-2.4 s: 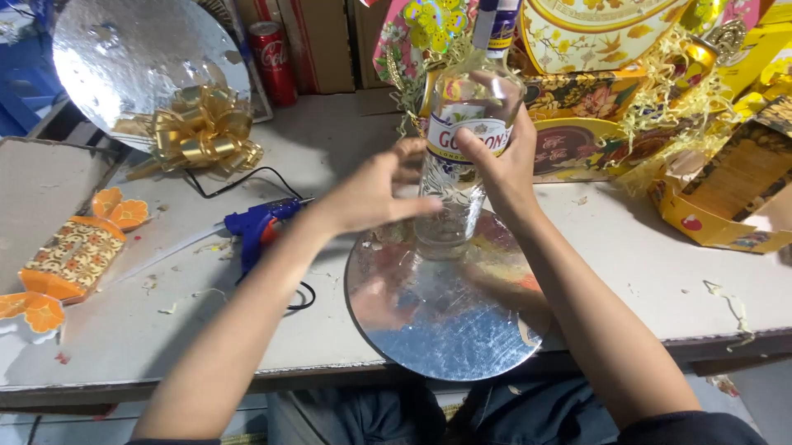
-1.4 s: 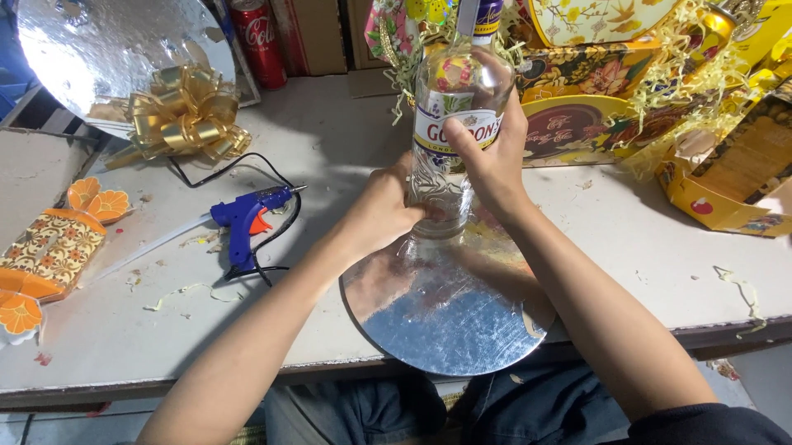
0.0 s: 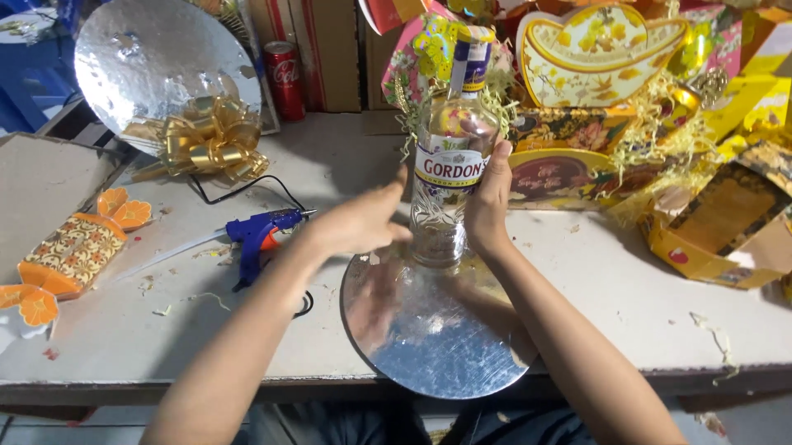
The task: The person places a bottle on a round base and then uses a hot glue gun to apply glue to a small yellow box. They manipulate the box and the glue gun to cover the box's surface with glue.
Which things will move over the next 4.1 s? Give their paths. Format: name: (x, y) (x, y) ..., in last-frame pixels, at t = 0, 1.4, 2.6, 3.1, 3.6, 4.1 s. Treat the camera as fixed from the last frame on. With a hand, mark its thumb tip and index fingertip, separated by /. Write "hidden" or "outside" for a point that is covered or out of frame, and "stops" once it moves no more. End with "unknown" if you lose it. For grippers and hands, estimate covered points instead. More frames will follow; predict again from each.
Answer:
left hand: (411, 244)/(403, 191) (502, 86)/(505, 79) (488, 109)/(474, 107) (481, 102)/(462, 114) (475, 104)/(474, 115) (482, 104)/(463, 114)
right hand: (505, 150)/(457, 114) (451, 1)/(418, 4) outside/(397, 19) outside/(407, 20) (456, 6)/(422, 17) outside/(426, 20)

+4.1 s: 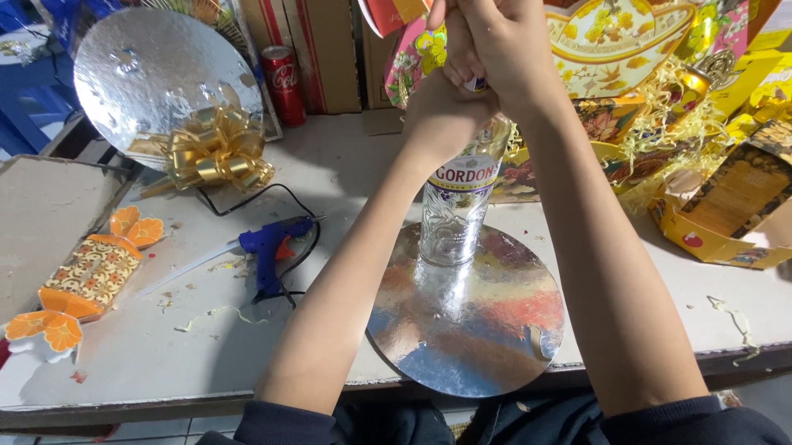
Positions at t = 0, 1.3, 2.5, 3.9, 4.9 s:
Gordon's glass gin bottle: (464, 173) (457, 173) (465, 171) (461, 172) (489, 209)
left hand: (490, 105)/(471, 117) (492, 98)/(468, 115) (492, 75)/(498, 34) (462, 85)/(451, 76) (486, 406)/(476, 352)
right hand: outside/(432, 26) (456, 12)/(449, 46) outside outside/(440, 68) (481, 18)/(505, 74)

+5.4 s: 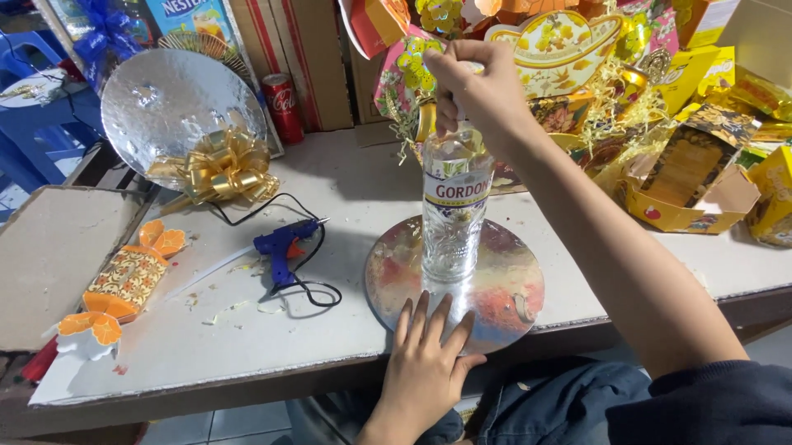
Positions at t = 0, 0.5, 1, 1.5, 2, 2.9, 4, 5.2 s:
Gordon's glass gin bottle: (457, 188) (438, 169) stops
round silver base board: (454, 286) (440, 265) stops
left hand: (484, 358)/(473, 315) (458, 327)/(454, 291) (459, 335)/(449, 287) (427, 202)/(375, 156) (445, 194)/(430, 150) (442, 197)/(434, 157) (446, 237)/(431, 197) (431, 228)/(431, 194)
right hand: (425, 56)/(450, 88) (405, 45)/(421, 76) (401, 41)/(423, 73) (400, 41)/(426, 74) (402, 43)/(426, 76) (401, 40)/(415, 63) (424, 160)/(429, 117) (520, 112)/(536, 69)

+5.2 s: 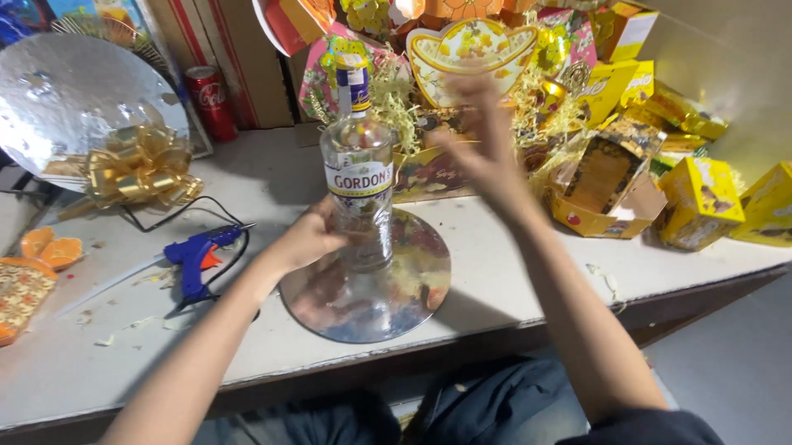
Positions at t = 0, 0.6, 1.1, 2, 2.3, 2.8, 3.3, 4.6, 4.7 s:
yellow and black floral box: (611, 167) (611, 167) (611, 167) (611, 167) (611, 167) (611, 167) (611, 167) (403, 289) (392, 287)
left hand: (358, 241)/(360, 205) (369, 245)/(356, 196) (360, 250)/(351, 188) (364, 257)/(357, 211) (359, 255)/(349, 195) (350, 266)/(335, 208) (340, 274)/(327, 213) (370, 273)/(347, 173) (361, 276)/(335, 186)
right hand: (428, 129)/(444, 85) (655, 159)/(685, 144) (606, 158)/(664, 141) (615, 157)/(677, 142) (607, 159)/(671, 141) (596, 161)/(670, 138) (595, 159)/(668, 135) (426, 245)/(406, 162) (408, 252)/(408, 153)

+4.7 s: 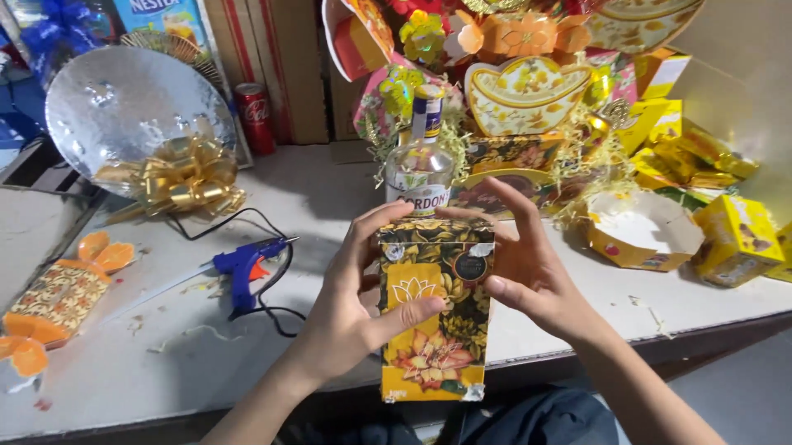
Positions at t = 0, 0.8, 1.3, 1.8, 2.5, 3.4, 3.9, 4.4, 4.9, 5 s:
yellow and black floral box: (434, 309) (436, 324) (458, 299) (462, 391) (243, 122) (327, 193) (337, 197) (359, 197) (340, 178) (295, 154)
left hand: (437, 301)/(411, 212) (438, 310)/(420, 259) (426, 359)/(380, 227) (337, 313)/(302, 228) (196, 149)/(165, 130) (294, 178)/(276, 151) (325, 170)/(307, 150) (369, 175)/(342, 143) (328, 132)/(308, 115) (252, 101)/(248, 115)
right hand: (485, 280)/(481, 183) (482, 287)/(465, 261) (512, 287)/(506, 241) (492, 371)/(462, 321) (527, 218)/(512, 202) (448, 376)/(445, 297) (450, 371)/(446, 299) stops

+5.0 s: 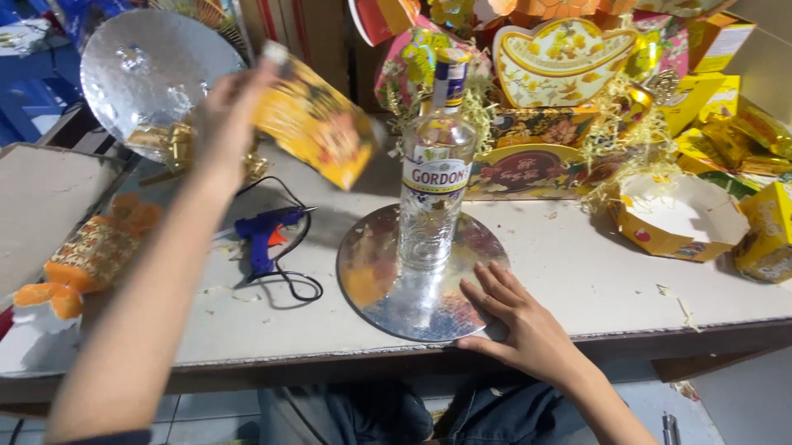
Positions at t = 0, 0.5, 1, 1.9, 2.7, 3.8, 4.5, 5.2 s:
yellow and black floral box: (312, 120) (118, 274) (100, 358) (138, 252) (263, 148) (228, 226) stops
blue hot glue gun: (264, 229) (264, 229) (256, 231) (332, 180) (394, 190) (396, 194) (395, 187) (390, 189)
left hand: (270, 63)/(269, 80) outside/(39, 270) outside/(71, 323) (164, 326)/(127, 281) (286, 187)/(226, 140) (356, 202)/(359, 197) (194, 189)/(183, 216) (246, 287)/(258, 266)
right hand: (462, 348)/(461, 280) (313, 256)/(317, 250) (243, 254)/(282, 237) (312, 199)/(312, 211) (362, 216)/(350, 201) (363, 216)/(370, 225) (376, 209)/(372, 212) (373, 200)/(370, 224)

